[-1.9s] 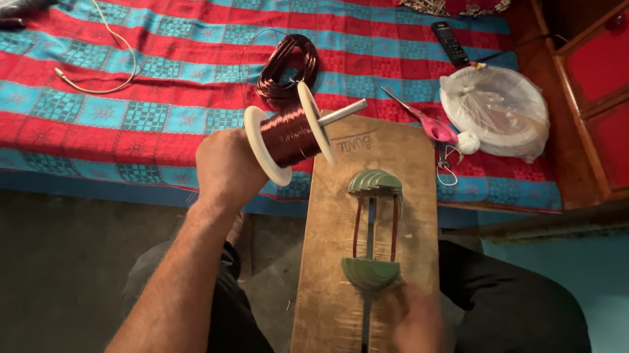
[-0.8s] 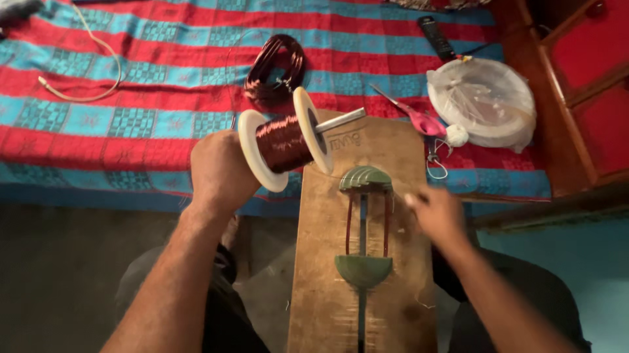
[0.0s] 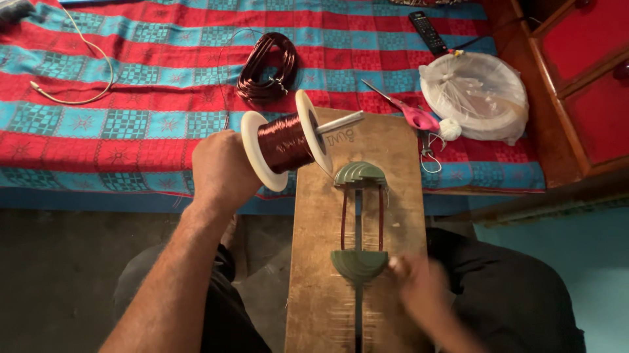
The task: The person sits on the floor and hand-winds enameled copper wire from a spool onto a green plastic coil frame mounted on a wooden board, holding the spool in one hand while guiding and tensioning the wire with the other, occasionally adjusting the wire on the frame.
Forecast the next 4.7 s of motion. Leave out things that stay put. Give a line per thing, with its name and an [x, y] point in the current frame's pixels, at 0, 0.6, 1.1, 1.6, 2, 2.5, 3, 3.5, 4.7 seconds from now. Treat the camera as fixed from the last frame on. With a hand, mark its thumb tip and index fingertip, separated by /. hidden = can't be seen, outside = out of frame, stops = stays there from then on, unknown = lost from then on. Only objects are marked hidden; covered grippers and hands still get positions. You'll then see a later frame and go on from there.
white spool of copper wire on a metal rod: [284, 143] [283, 141] [282, 138] [265, 134] [277, 134] [266, 128] [277, 134] [268, 131] [281, 145]
left hand: [271, 163]/[255, 156] [270, 157]/[251, 150] [276, 159]/[252, 154] [260, 155]/[240, 145] [272, 160]/[251, 152] [265, 153]/[242, 142] [270, 158]/[249, 153] [264, 155]/[241, 146] [265, 164]/[249, 159]
right hand: [393, 263]/[396, 261] [328, 232]/[324, 227] [404, 223]/[409, 225] [320, 258]/[318, 254] [401, 250]/[408, 248] [320, 239]/[315, 233] [407, 224]/[409, 225] [323, 253]/[320, 248] [347, 296]/[351, 288]

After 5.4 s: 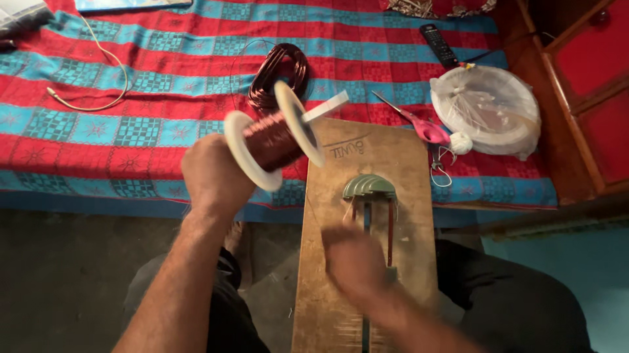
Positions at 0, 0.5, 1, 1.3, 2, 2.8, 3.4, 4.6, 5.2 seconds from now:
white spool of copper wire on a metal rod: [273, 140] [283, 141] [290, 153] [285, 140] [290, 148] [279, 140] stops
left hand: [269, 162]/[251, 146] [276, 163]/[257, 157] [277, 172]/[257, 163] [281, 168]/[262, 154] [282, 174]/[260, 162] [276, 165]/[254, 153] [279, 159]/[255, 152] [275, 164]/[255, 154] [278, 160]/[255, 155]
right hand: [333, 251]/[332, 247] [411, 222]/[415, 222] [336, 289]/[334, 279] [411, 271]/[410, 268] [342, 309]/[342, 301] [339, 269]/[334, 260] [382, 176]/[392, 173] [340, 238]/[337, 238] [403, 198]/[410, 203]

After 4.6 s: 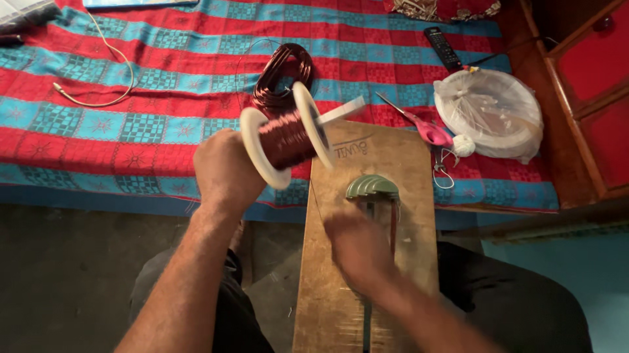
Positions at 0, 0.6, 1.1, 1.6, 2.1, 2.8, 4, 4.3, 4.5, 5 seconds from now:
white spool of copper wire on a metal rod: [286, 139] [285, 135] [294, 153] [283, 131] [290, 149] [273, 125] [286, 134] [292, 144] [293, 146] [280, 129]
left hand: [278, 163]/[259, 152] [282, 159]/[259, 154] [278, 167]/[262, 159] [280, 156]/[258, 151] [281, 173]/[259, 161] [272, 146]/[252, 142] [280, 156]/[257, 153] [284, 170]/[262, 158] [284, 171]/[261, 162] [278, 154]/[255, 147]
right hand: [341, 237]/[338, 238] [404, 200]/[411, 205] [338, 293]/[337, 284] [396, 188]/[406, 190] [335, 286]/[334, 283] [358, 182]/[358, 176] [363, 173]/[366, 167] [331, 275]/[326, 267] [371, 306]/[372, 296] [356, 172]/[361, 164]

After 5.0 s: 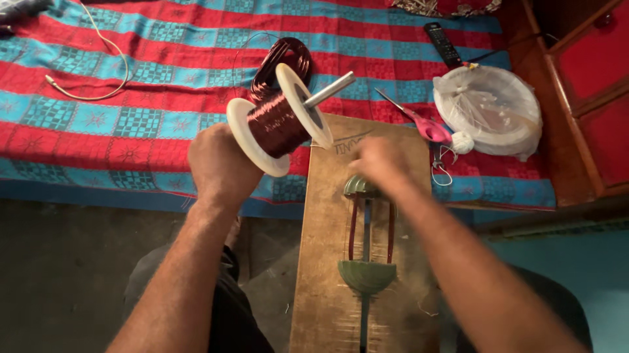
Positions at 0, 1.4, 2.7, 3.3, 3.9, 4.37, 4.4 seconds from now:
white spool of copper wire on a metal rod: [278, 125] [290, 143] [283, 127] [296, 151] [287, 131] [299, 147] [299, 146]
left hand: [276, 150]/[252, 142] [280, 168]/[260, 158] [278, 150]/[256, 146] [276, 169]/[265, 165] [282, 159]/[260, 149] [281, 165]/[266, 161] [281, 166]/[266, 161]
right hand: [354, 169]/[359, 161] [368, 307]/[369, 300] [386, 176]/[394, 176] [371, 302]/[378, 294] [330, 221]/[326, 217] [408, 264]/[412, 258] [408, 244]/[414, 241]

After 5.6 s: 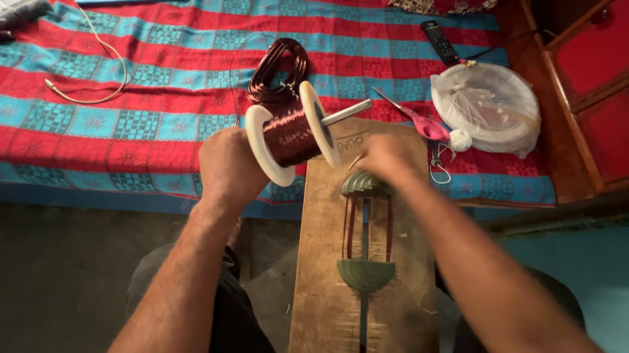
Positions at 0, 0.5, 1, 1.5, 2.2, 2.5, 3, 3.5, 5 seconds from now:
white spool of copper wire on a metal rod: [292, 136] [303, 159] [282, 129] [296, 144] [295, 153] [287, 135] [273, 122] [286, 135] [279, 137]
left hand: [283, 159]/[264, 149] [279, 181]/[267, 171] [279, 152]/[256, 140] [279, 165]/[265, 156] [274, 167]/[264, 154] [280, 162]/[261, 156] [274, 150]/[251, 136] [279, 164]/[260, 154] [274, 160]/[254, 149]
right hand: [359, 168]/[365, 159] [370, 304]/[368, 294] [346, 176]/[347, 169] [391, 295]/[392, 287] [331, 280]/[330, 277] [412, 270]/[412, 261] [331, 216]/[329, 213] [412, 251]/[420, 252] [325, 285]/[324, 275]

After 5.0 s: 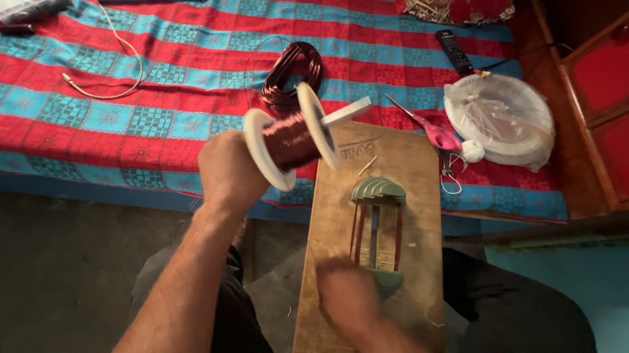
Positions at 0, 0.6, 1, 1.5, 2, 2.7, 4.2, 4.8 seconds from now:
white spool of copper wire on a metal rod: [291, 140] [313, 146] [306, 151] [308, 141] [315, 158] [294, 133] [307, 141] [314, 164]
left hand: [284, 163]/[266, 151] [299, 170]/[285, 151] [288, 172]/[274, 155] [295, 165]/[275, 157] [291, 174]/[277, 165] [286, 157]/[267, 148] [296, 167]/[276, 157] [289, 179]/[276, 168]
right hand: [329, 291]/[328, 280] [392, 174]/[400, 175] [335, 300]/[335, 288] [396, 187]/[406, 186] [344, 312]/[349, 308] [331, 227]/[329, 223] [416, 212]/[422, 211] [342, 320]/[344, 307]

